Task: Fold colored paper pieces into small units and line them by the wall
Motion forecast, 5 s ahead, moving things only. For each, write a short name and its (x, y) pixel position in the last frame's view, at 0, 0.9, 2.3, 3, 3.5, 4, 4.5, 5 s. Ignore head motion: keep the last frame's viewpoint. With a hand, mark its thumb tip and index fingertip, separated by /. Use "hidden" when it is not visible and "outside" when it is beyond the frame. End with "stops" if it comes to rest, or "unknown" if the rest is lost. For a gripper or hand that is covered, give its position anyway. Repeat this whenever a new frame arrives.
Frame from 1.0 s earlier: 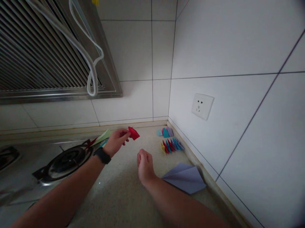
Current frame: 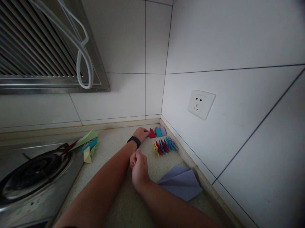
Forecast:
pale yellow folded paper boat: (87, 155) (87, 155) (87, 155) (87, 155) (87, 155) (87, 155) (87, 152) (98, 144)
right hand: (138, 149)/(135, 163) (135, 149)/(133, 164) (133, 150)/(128, 164) (132, 149)/(128, 164) (132, 150)/(129, 164) (130, 150)/(128, 164) stops

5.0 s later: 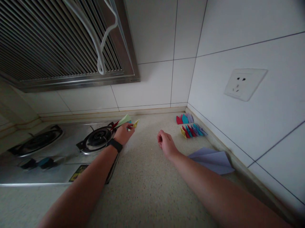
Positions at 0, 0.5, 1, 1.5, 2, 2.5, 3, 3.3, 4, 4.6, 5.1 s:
pale yellow folded paper boat: (135, 125) (155, 136) (155, 145) (153, 145) (155, 143) (151, 146) (158, 156) (159, 157) (160, 163) stops
left hand: (135, 129)/(134, 126) (152, 139)/(153, 137) (153, 145)/(154, 143) (151, 143)/(155, 144) (152, 144)/(155, 144) (152, 146)/(154, 144) (157, 155)/(159, 155) (157, 157)/(159, 157) (158, 162)/(160, 162) (156, 159)/(158, 160) (156, 160)/(158, 160)
right hand: (161, 131)/(159, 142) (165, 130)/(162, 129) (162, 134)/(158, 139) (158, 139)/(155, 142) (156, 144)/(156, 143) (156, 147)/(156, 146) (163, 156)/(163, 155) (162, 157)/(162, 156) (165, 163)/(164, 163) (166, 159)/(164, 160) (168, 159)/(165, 160)

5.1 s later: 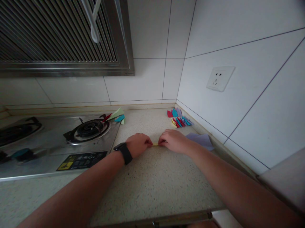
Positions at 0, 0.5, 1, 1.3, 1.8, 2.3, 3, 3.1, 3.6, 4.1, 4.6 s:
pale yellow folded paper boat: (155, 145) (156, 144) (157, 143) (159, 150) (158, 151) (157, 151) (157, 151) (158, 151) (158, 152) (157, 148) (155, 139)
left hand: (151, 145)/(152, 146) (150, 145)/(151, 146) (154, 145)/(154, 145) (156, 146)/(158, 148) (157, 148)/(156, 150) (156, 149)/(156, 150) (153, 151)/(154, 152) (153, 151)/(153, 152) (152, 151)/(154, 154) (153, 149)/(154, 149) (149, 141)/(151, 141)
right hand: (161, 144)/(159, 145) (163, 143)/(161, 145) (162, 142)/(161, 143) (161, 147)/(160, 147) (160, 149)/(158, 148) (162, 149)/(160, 149) (166, 149)/(162, 151) (166, 149)/(162, 151) (166, 149)/(163, 153) (165, 144)/(162, 146) (163, 141)/(161, 140)

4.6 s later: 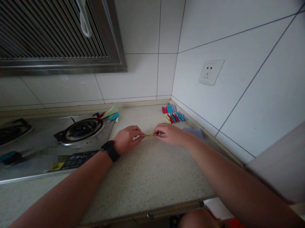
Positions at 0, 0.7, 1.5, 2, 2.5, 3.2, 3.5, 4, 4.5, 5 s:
left hand: (143, 138)/(145, 137) (147, 134)/(145, 134) (147, 134)/(148, 134) (148, 135)/(148, 137) (147, 133)/(147, 140) (148, 142)/(149, 140) (148, 145)/(142, 152) (147, 142)/(142, 148) (146, 134)/(147, 132) (147, 135)/(147, 134)
right hand: (157, 137)/(155, 136) (151, 133)/(151, 132) (150, 130)/(150, 132) (148, 133)/(149, 135) (147, 137)/(146, 137) (147, 138)/(148, 139) (147, 139)/(148, 140) (148, 138)/(149, 139) (150, 131)/(152, 133) (149, 133)/(150, 135)

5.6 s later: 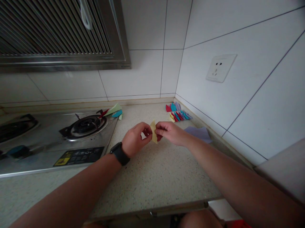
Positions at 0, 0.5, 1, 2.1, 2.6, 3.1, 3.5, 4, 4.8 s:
pale yellow folded paper boat: (154, 132) (153, 132) (153, 134) (152, 129) (152, 129) (153, 128) (151, 128) (151, 127) (148, 124)
left hand: (151, 135)/(150, 132) (150, 132)/(150, 130) (150, 133)/(149, 134) (150, 127)/(150, 130) (150, 127)/(150, 132) (152, 128)/(150, 133) (152, 128)/(152, 134) (153, 131)/(153, 134) (149, 127)/(147, 129)

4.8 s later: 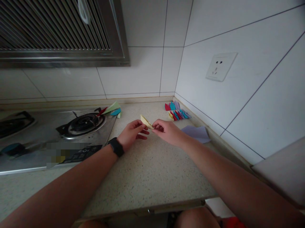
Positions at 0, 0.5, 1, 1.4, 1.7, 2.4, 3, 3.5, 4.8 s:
pale yellow folded paper boat: (146, 122) (145, 122) (151, 113) (150, 112) (148, 119) (147, 122) (144, 123) (149, 123) (168, 117)
left hand: (147, 126)/(146, 127) (145, 124)/(145, 125) (146, 125)/(145, 125) (144, 124)/(145, 126) (138, 117)/(140, 117) (139, 119)/(139, 119) (138, 118)/(138, 119) (137, 119)/(137, 117) (147, 130)/(148, 131)
right hand: (153, 131)/(153, 129) (155, 129)/(154, 129) (157, 122)/(158, 125) (158, 120)/(159, 122) (158, 122)/(159, 123) (158, 127)/(156, 125) (157, 135)/(151, 130) (158, 133)/(153, 129) (168, 128)/(170, 125)

